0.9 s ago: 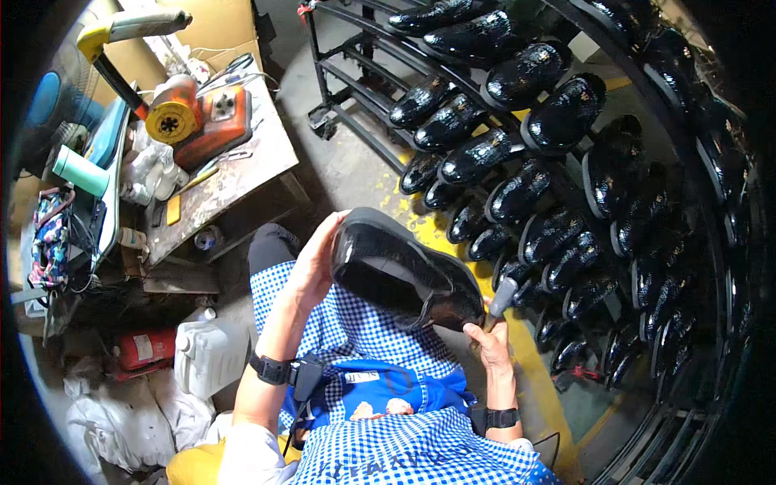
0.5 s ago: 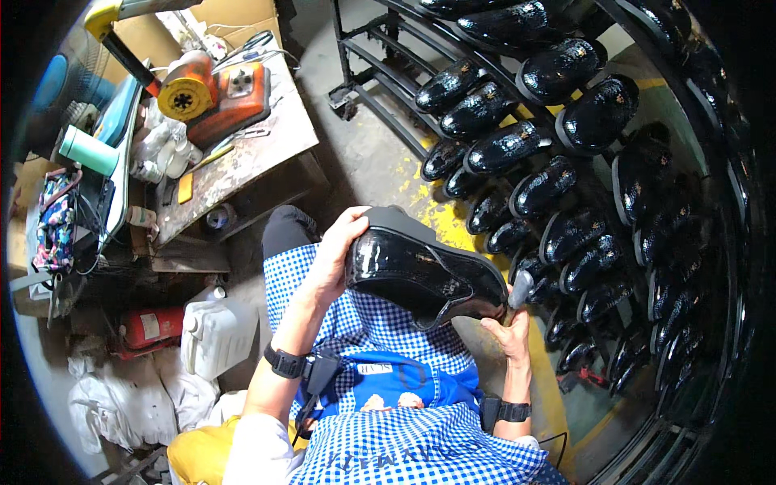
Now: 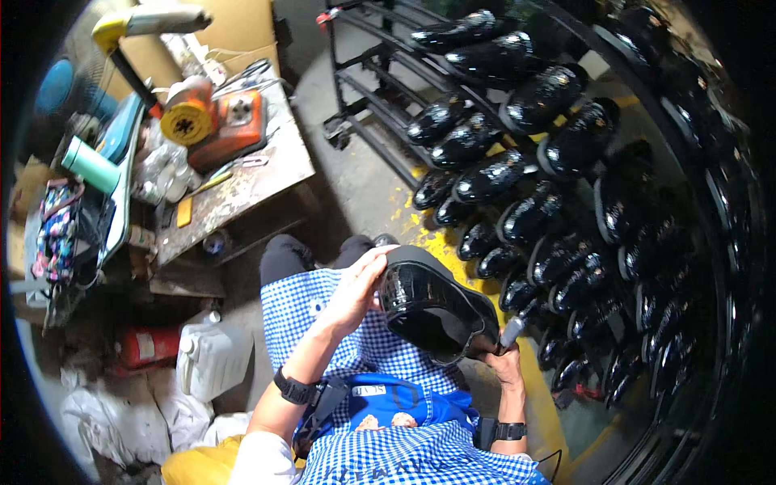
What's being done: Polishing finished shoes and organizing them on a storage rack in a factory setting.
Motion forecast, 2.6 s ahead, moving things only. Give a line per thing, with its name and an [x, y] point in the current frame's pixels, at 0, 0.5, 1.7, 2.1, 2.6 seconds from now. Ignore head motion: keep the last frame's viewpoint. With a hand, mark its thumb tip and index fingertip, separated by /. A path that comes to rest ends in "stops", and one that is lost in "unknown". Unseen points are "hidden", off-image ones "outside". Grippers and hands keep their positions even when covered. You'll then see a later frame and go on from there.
glossy black loafer: [438, 309] [509, 332] [308, 75] [274, 49] [277, 48]
small tool with gray wrapped handle: [510, 332] [554, 378] [370, 115] [329, 77] [348, 58]
left hand: [384, 260]/[399, 251] [481, 288]/[483, 272] [291, 261]/[290, 245] [283, 265]/[282, 252] [282, 265]/[282, 253]
right hand: [479, 358]/[484, 333] [519, 390]/[522, 367] [339, 119]/[361, 98] [302, 84]/[323, 64] [304, 75]/[325, 63]

